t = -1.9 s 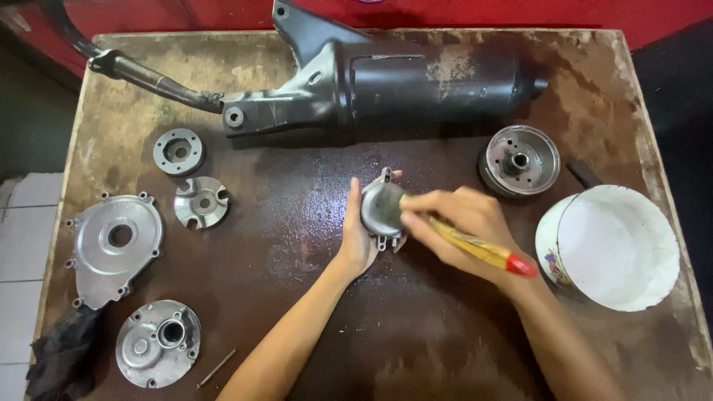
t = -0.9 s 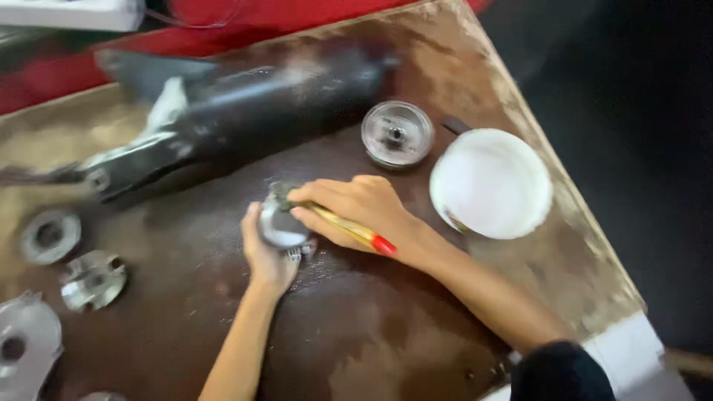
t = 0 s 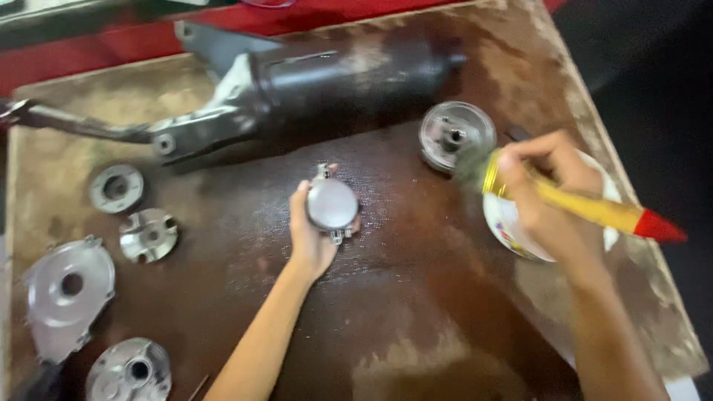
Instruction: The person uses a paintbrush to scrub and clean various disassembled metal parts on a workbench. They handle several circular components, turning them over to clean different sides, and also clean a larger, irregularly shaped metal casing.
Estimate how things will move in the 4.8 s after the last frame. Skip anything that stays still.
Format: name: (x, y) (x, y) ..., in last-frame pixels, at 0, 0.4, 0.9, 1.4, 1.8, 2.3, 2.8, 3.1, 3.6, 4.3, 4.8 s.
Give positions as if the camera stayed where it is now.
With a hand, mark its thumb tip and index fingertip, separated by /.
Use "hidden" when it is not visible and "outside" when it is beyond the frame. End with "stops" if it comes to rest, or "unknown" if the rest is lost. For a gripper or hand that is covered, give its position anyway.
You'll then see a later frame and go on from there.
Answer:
yellow paintbrush with red tip: (568, 202) (395, 226) (402, 217) (397, 221) (392, 206) (406, 207) (411, 207) (416, 212) (417, 209) stops
left hand: (303, 180)/(339, 168) (311, 183)/(352, 174) (315, 182)/(351, 168) (303, 187)/(343, 167) (300, 186)/(343, 162) (295, 185)/(340, 162) (286, 184)/(334, 161) (280, 187)/(327, 163) (297, 183)/(333, 170) stops
right hand: (495, 163)/(498, 162) (345, 201)/(349, 197) (356, 188)/(360, 184) (349, 190)/(355, 187) (342, 202)/(346, 199) (358, 198)/(360, 194) (367, 200)/(369, 197) (381, 192)/(384, 192) (398, 190)/(399, 189) (388, 200)/(391, 198) (391, 192)/(394, 191)

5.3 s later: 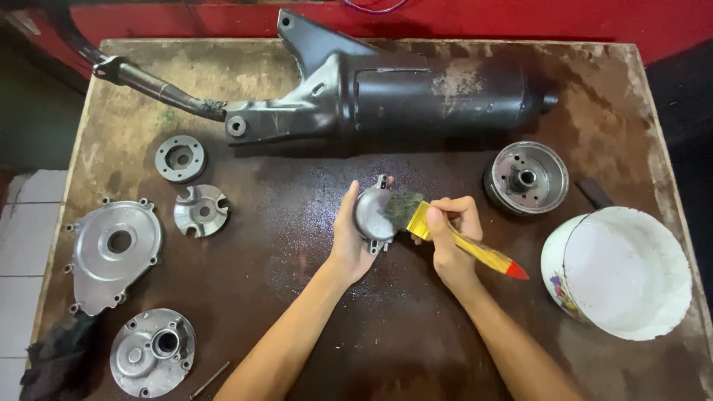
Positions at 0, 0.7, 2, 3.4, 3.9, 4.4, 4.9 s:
left hand: (352, 183)/(393, 181) (360, 185)/(394, 182) (363, 186)/(396, 182) (361, 184)/(392, 180) (363, 187)/(394, 179) (373, 193)/(401, 185) (362, 188)/(394, 180)

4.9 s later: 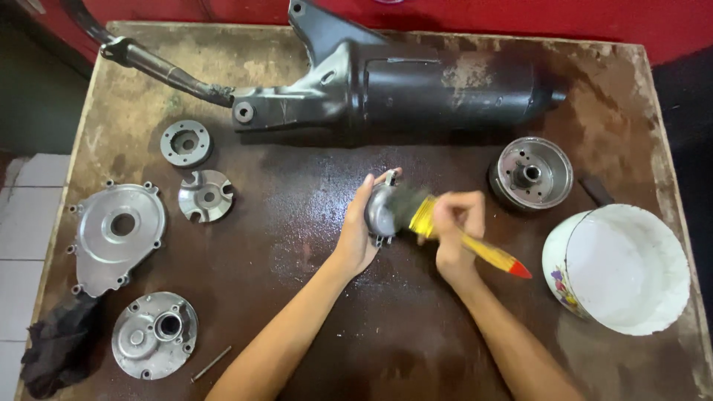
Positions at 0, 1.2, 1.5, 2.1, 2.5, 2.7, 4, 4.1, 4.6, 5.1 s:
yellow paintbrush with red tip: (457, 236) (465, 227) (461, 228) (459, 239) (450, 241) (456, 230) (469, 241) (479, 236) (475, 241) (455, 239)
small round metal cap with mounting ears: (385, 209) (375, 201) (370, 198) (377, 206) (383, 208) (383, 207) (393, 217) (392, 208) (389, 206) (396, 209)
left hand: (368, 177)/(400, 171) (337, 171)/(389, 168) (340, 171)/(389, 166) (339, 171)/(387, 167) (342, 177)/(383, 164) (343, 179)/(385, 167) (382, 188)/(400, 177) (379, 185)/(396, 172) (374, 180)/(392, 179) (375, 185)/(398, 180)
right hand: (429, 219)/(436, 215) (437, 212)/(442, 210) (447, 206)/(453, 203) (436, 215)/(444, 210) (433, 211)/(438, 209) (442, 207)/(447, 203) (428, 221)/(433, 215) (435, 213)/(443, 209) (433, 209)/(441, 202) (419, 207)/(425, 199)

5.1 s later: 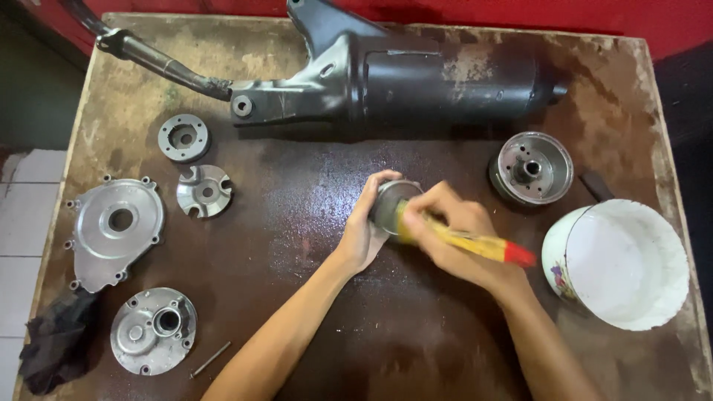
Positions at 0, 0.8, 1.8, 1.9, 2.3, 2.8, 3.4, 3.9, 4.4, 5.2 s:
yellow paintbrush with red tip: (455, 237) (481, 214) outside outside (681, 149) (642, 180) (296, 246) (303, 256) (522, 195) (450, 242)
small round metal cap with mounting ears: (394, 207) (389, 202) (655, 133) (666, 133) (621, 162) (554, 168) stops
round metal cover plate with offset hole: (154, 331) (154, 331) (154, 331) (154, 331) (154, 331) (154, 331) (154, 331) (172, 278) (343, 238) (368, 216)
left hand: (374, 183)/(397, 178) (358, 174)/(381, 171) (625, 96)/(589, 110) (644, 101)/(604, 110) (613, 144)/(592, 155) (584, 168)/(573, 147) (230, 257)/(202, 224) (240, 276)/(214, 254) (334, 197)/(375, 199) (335, 184)/(378, 178)
right hand: (418, 205)/(425, 197) (437, 195)/(444, 193) (705, 125)/(701, 128) (692, 119)/(698, 119) (637, 148)/(657, 139) (627, 163)/(623, 178) (243, 249)/(235, 221) (251, 258)/(251, 224) (479, 187)/(488, 168) (413, 220)/(417, 212)

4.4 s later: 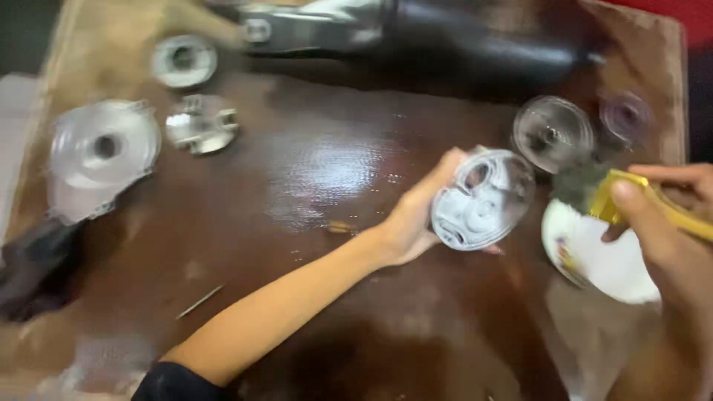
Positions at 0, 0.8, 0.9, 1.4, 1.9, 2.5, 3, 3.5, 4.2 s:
yellow paintbrush with red tip: (663, 209) (551, 240) (540, 228) (541, 210) (550, 206) (510, 240) (528, 232) (520, 229) (529, 231)
round metal cover plate with offset hole: (481, 199) (481, 189) (479, 186) (471, 198) (473, 200) (471, 194) (466, 194) (468, 199) (472, 201)
left hand: (457, 161)/(489, 176) (444, 152)/(486, 158) (442, 158)/(480, 160) (443, 165)/(475, 164) (447, 170)/(472, 168) (441, 165)/(471, 165) stops
right hand: (612, 190)/(626, 174) (518, 207)/(521, 201) (505, 197)/(510, 190) (483, 187)/(486, 180) (485, 189)/(484, 184) (481, 203)/(481, 197) (481, 197)/(484, 191) (474, 197)/(477, 188) (480, 201)/(484, 195)

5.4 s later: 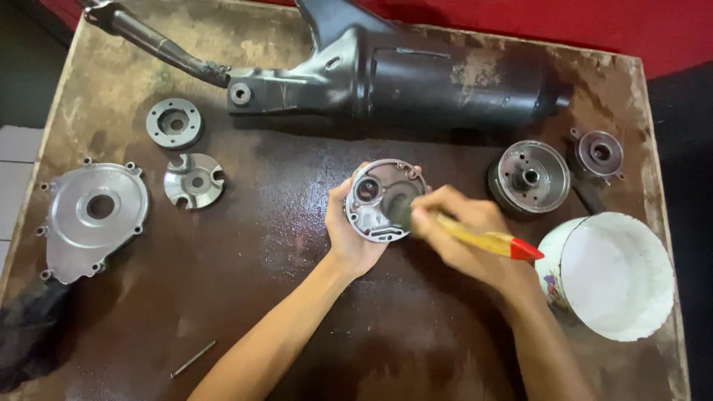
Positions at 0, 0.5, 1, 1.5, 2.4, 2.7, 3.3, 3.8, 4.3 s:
yellow paintbrush with red tip: (461, 232) (459, 222) (465, 219) (457, 234) (445, 245) (442, 248) (452, 242) (456, 240) (462, 231)
round metal cover plate with offset hole: (387, 200) (382, 197) (382, 200) (385, 201) (389, 203) (401, 213) (404, 211) (397, 208) (385, 201)
left hand: (348, 175)/(388, 164) (342, 175)/(392, 160) (342, 178)/(392, 162) (345, 178)/(396, 163) (352, 178)/(400, 171) (370, 186)/(402, 180) (372, 185)/(404, 180) (364, 182)/(396, 175) (348, 177)/(393, 164)
right hand: (420, 208)/(422, 199) (416, 206)/(416, 202) (421, 203)/(419, 200) (411, 215)/(410, 206) (410, 212)/(412, 198) (406, 218)/(409, 198) (403, 222)/(407, 201) (405, 218)/(410, 200) (412, 210)/(417, 195)

